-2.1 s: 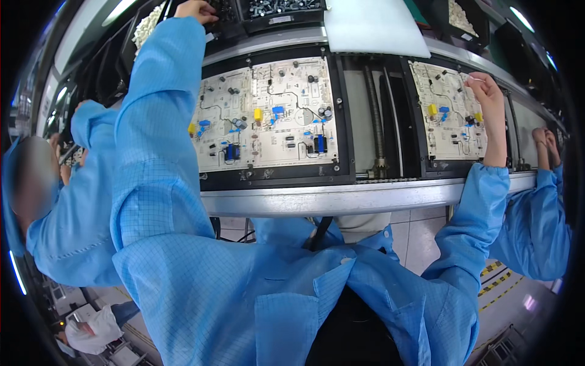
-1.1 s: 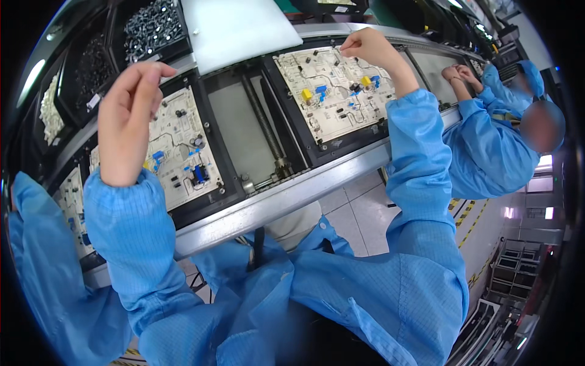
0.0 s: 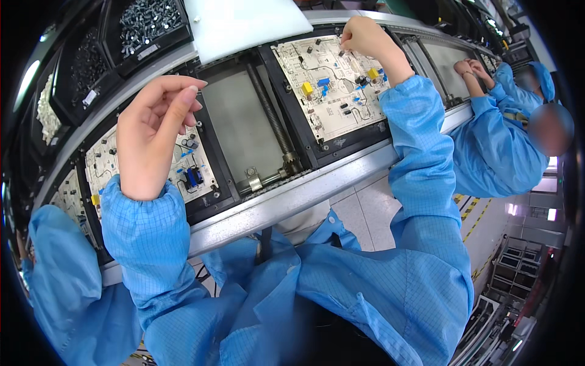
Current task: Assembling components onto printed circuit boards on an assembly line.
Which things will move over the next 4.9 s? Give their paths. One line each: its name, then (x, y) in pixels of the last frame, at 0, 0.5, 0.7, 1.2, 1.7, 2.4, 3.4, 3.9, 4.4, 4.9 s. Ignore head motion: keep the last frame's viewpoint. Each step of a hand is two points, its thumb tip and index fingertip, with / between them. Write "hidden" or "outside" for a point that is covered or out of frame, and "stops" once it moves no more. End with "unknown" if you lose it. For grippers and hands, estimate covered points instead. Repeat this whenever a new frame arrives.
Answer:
small black capacitor: hidden hidden (259, 93) (293, 106) hidden hidden (286, 97) (286, 91) (286, 86) (286, 81)
small white connector: hidden hidden hidden (350, 43) (379, 16) (387, 46) (385, 47) hidden hidden hidden
left hand: (192, 94)/(199, 86) (235, 96)/(243, 89) (259, 99)/(264, 88) (290, 111)/(287, 102) (276, 104)/(274, 101) (257, 100)/(270, 96) (275, 108)/(281, 93) (288, 111)/(291, 99) (258, 105)/(262, 95) (274, 85)/(278, 75)
right hand: (345, 45)/(347, 42) (357, 32)/(352, 32) (380, 64)/(372, 60) (353, 48)/(352, 41) (382, 22)/(378, 14) (389, 46)/(389, 43) (386, 45)/(387, 43) outside (173, 4)/(171, 4) outside

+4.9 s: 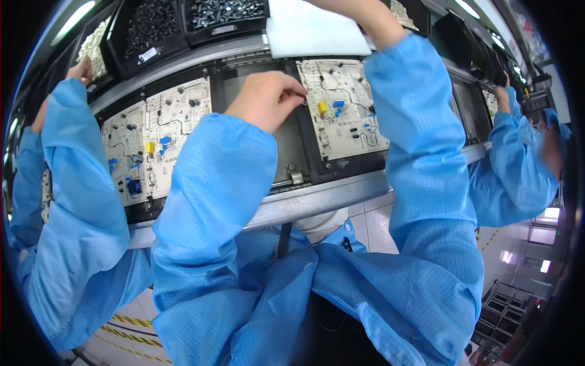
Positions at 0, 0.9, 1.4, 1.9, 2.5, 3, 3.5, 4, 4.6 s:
small black capacitor: (304, 98) (349, 76) (352, 78) (352, 78) (346, 78) stops
black cylindrical capacitor: hidden hidden hidden (388, 67) (384, 128) (366, 140) (364, 139) stops
left hand: (293, 99)/(298, 91) (339, 75)/(342, 69) (337, 73)/(340, 70) (336, 75)/(338, 70) outside (230, 8)/(225, 4) outside outside (268, 21)/(276, 15)
right hand: outside (379, 62)/(382, 57) (386, 61)/(388, 57) (390, 67)/(388, 65) (382, 136)/(382, 123) (367, 145)/(369, 136) (366, 145)/(369, 135) (364, 147)/(364, 137) (364, 143)/(363, 135)

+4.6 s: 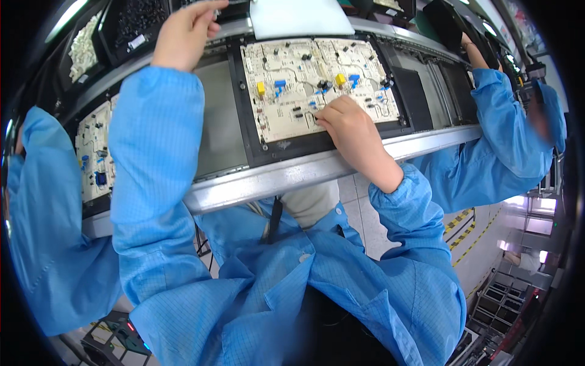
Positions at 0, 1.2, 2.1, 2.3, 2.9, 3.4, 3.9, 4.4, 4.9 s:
blue and black transformer: hidden outside (341, 48) (341, 61) (324, 110) (323, 108) (321, 107) (319, 111) (319, 114)
black cylindrical capacitor: hidden hidden (239, 63) (241, 63) (248, 57) (255, 53) (260, 49) stops
left hand: (212, 12)/(222, 5) (233, 79)/(243, 63) (238, 71)/(242, 60) (239, 68)/(243, 58) (247, 62)/(250, 51) (252, 57)/(255, 46) (255, 56)/(260, 44) (259, 55)/(264, 42) (260, 56)/(265, 44)
right hand: (323, 123)/(321, 115) outside (342, 67)/(336, 36) (343, 76)/(333, 51) (331, 122)/(323, 100) (329, 120)/(322, 98) (328, 117)/(321, 98) stops

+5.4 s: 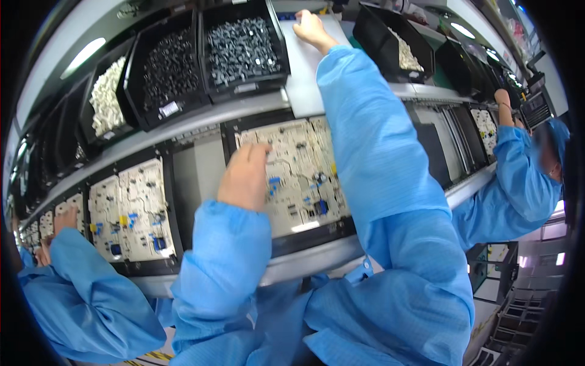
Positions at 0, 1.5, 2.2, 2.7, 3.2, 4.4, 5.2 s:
black cylindrical capacitor: hidden (297, 157) (366, 197) (355, 191) (357, 189) hidden (369, 197)
left hand: (266, 160)/(270, 150) (295, 160)/(300, 148) (363, 203)/(365, 194) (354, 197)/(353, 189) (356, 195)/(351, 187) (361, 197)/(359, 194) (199, 70)/(193, 63)
right hand: (293, 26)/(297, 16) (387, 192)/(382, 171) (379, 196)/(374, 169) (408, 156)/(408, 144) (408, 157)/(406, 146) (403, 21)/(405, 20) (407, 47)/(408, 44)

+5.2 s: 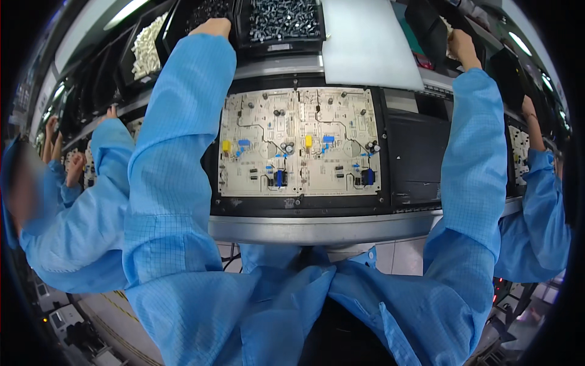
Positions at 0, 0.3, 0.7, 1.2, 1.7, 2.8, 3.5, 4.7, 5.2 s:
left hand: (224, 38)/(220, 31) (204, 44)/(198, 38) (211, 37)/(204, 35) outside (342, 107)/(343, 101) (336, 100)/(340, 88) unknown
right hand: (450, 39)/(452, 37) (443, 33)/(444, 31) (455, 29)/(457, 25) (449, 79)/(447, 73) (429, 91)/(430, 89) (418, 94)/(421, 89) unknown

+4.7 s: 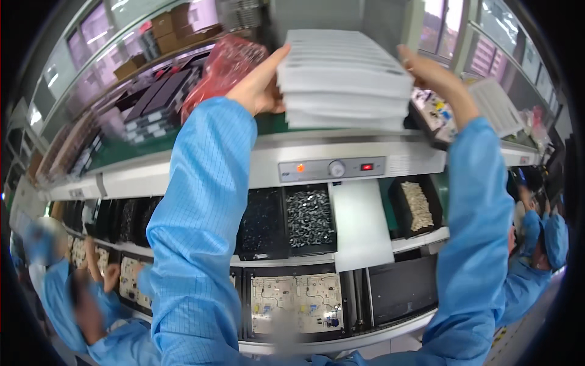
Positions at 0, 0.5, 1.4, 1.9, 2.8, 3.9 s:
stack of white foam trays of blue components: (344, 81) (320, 90) (312, 118) (301, 127) (258, 136) (388, 287)
left hand: (285, 43)/(296, 67) (257, 62)/(289, 82) (225, 99)/(267, 115) (211, 237)/(250, 175) (141, 172)/(185, 151) (325, 331)/(296, 291)
right hand: (395, 48)/(392, 72) (373, 80)/(372, 94) (405, 97)/(396, 95) (316, 40)/(307, 63) (372, 36)/(334, 51) (464, 268)/(454, 255)

